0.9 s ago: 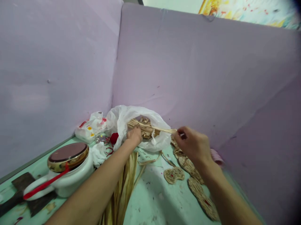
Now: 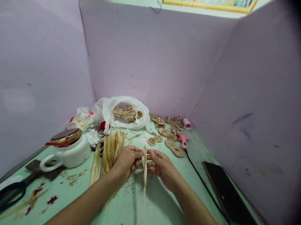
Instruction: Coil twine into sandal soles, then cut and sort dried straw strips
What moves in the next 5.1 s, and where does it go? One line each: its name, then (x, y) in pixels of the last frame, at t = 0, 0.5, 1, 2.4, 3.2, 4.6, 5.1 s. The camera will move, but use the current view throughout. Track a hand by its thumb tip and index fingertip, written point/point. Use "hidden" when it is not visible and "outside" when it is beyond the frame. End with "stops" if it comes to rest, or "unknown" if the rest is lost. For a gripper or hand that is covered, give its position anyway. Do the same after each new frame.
small black-handled scissors: hidden hidden (96, 134) hidden hidden (145, 167) (143, 171)
narrow dried husk strip: (145, 168) (158, 174) (157, 174) (158, 186) (158, 182) (156, 187) (166, 185)
pile of long yellowish husk strips: (111, 152) (111, 152) (113, 165) (102, 158) stops
left hand: (145, 154)/(141, 156) (108, 135)/(109, 134) (110, 150)/(109, 146) (108, 152)/(107, 147) (112, 137)/(112, 130) (146, 174)/(146, 162) (139, 177)/(142, 168)
right hand: (148, 151)/(144, 154) (152, 149)/(156, 160) (151, 150)/(153, 160) (147, 152)/(147, 163) (151, 150)/(149, 161) (148, 151)/(144, 155) (156, 152)/(156, 157)

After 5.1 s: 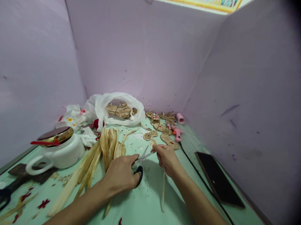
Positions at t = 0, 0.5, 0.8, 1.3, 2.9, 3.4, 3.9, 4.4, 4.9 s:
small black-handled scissors: (140, 166) (137, 159) (123, 150) (117, 143) (142, 170) (136, 165) hidden hidden hidden
narrow dried husk strip: (163, 176) (157, 175) (142, 161) (133, 149) (159, 161) (154, 165) (126, 111) (127, 109) hidden
left hand: (137, 171)/(140, 162) (134, 164)/(138, 162) (118, 155)/(123, 149) (108, 151)/(115, 147) (141, 178)/(142, 169) (131, 171)/(133, 162) (117, 152)/(124, 147) (121, 113)/(119, 108) (123, 115)/(122, 110)
right hand: (153, 146)/(153, 151) (142, 144)/(142, 152) (127, 137)/(129, 145) (117, 131)/(120, 138) (151, 141)/(155, 143) (143, 145)/(147, 148) (123, 112)/(126, 113) (127, 112)/(126, 109) (123, 109)/(126, 107)

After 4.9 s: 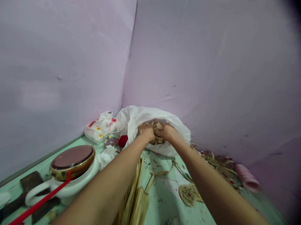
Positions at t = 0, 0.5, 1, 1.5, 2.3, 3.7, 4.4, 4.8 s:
bunch of pale dried husks: hidden (156, 129) (161, 132) (180, 134) outside outside outside hidden
left hand: (154, 137)/(154, 129) (154, 138)/(153, 130) (154, 139)/(154, 130) (161, 129)/(158, 126) outside outside outside unknown
right hand: (157, 131)/(161, 127) (159, 135)/(158, 132) (171, 136)/(170, 137) (196, 144)/(195, 147) outside/(195, 213) outside outside outside

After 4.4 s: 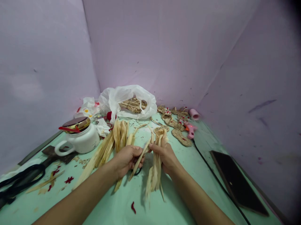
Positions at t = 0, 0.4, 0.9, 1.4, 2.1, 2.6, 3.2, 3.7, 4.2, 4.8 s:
small black-handled scissors: (137, 170) (137, 170) (137, 170) (137, 170) (137, 170) hidden hidden hidden (139, 159) (141, 148)
bunch of pale dried husks: (154, 164) (155, 167) (157, 162) (158, 162) (157, 160) (152, 166) (152, 167) (155, 166) (181, 165) (184, 169)
left hand: (146, 149)/(143, 154) (152, 162)/(145, 159) (140, 150)/(136, 154) (146, 150)/(139, 152) (138, 143)/(132, 150) (145, 155)/(143, 159) (148, 160)/(143, 161) (153, 166)/(144, 166) (138, 157)/(136, 160) (143, 151)/(140, 146)
right hand: (148, 146)/(150, 148) (144, 155)/(146, 153) (151, 151)/(154, 154) (150, 150)/(151, 150) (151, 148)/(154, 149) (150, 143)/(152, 143) (156, 138)/(155, 140) (157, 135)/(154, 143) (167, 143)/(170, 146) (168, 148)/(171, 151)

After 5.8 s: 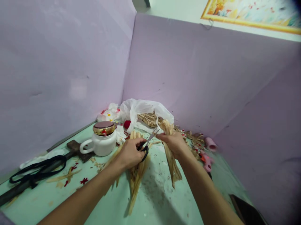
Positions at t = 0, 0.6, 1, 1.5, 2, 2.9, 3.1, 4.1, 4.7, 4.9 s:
small black-handled scissors: (145, 146) (135, 139) (143, 145) (143, 145) (148, 153) (147, 152) (146, 152) stops
bunch of pale dried husks: (170, 152) (159, 149) (165, 175) (168, 177) (178, 171) (180, 172) (180, 173) (178, 176) (179, 176) (179, 178)
left hand: (147, 152)/(149, 142) (138, 146)/(139, 138) (147, 153)/(145, 141) (149, 151)/(145, 142) (148, 158)/(149, 151) (146, 158)/(151, 156) (145, 157)/(149, 154) (145, 161)/(150, 159) (145, 158)/(148, 152) (145, 161)/(151, 158)
right hand: (156, 137)/(160, 137) (146, 137)/(149, 137) (146, 155)/(147, 156) (155, 160)/(155, 159) (165, 152)/(168, 151) (167, 153)/(168, 153) (166, 157)/(166, 156) (161, 166)/(163, 165) (163, 162)/(165, 162) (159, 167)/(163, 167)

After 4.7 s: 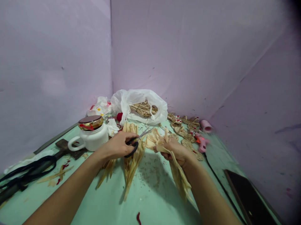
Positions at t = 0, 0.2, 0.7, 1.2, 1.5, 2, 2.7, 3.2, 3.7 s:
small black-handled scissors: (135, 142) (137, 143) (139, 144) (133, 135) (146, 154) (148, 171) stops
bunch of pale dried husks: (171, 160) (170, 163) (171, 162) (173, 162) (186, 147) (187, 146) (190, 147) (196, 144) (186, 146)
wide yellowish husk leaf: (133, 166) (133, 166) (133, 166) (133, 166) (133, 166) (129, 176) (145, 160) (115, 162) hidden
left hand: (135, 148)/(140, 142) (137, 151)/(142, 147) (138, 154)/(142, 145) (132, 141)/(136, 134) (144, 159)/(147, 153) (147, 148)/(146, 147) (144, 173)/(144, 177) (133, 147)/(133, 148) (169, 126)/(168, 135)
right hand: (154, 149)/(156, 149) (151, 155)/(155, 153) (155, 155)/(154, 154) (156, 152)/(157, 152) (177, 129)/(179, 130) (178, 127)/(181, 132) (179, 127)/(182, 132) (186, 126)/(189, 130) (182, 129)/(184, 128)

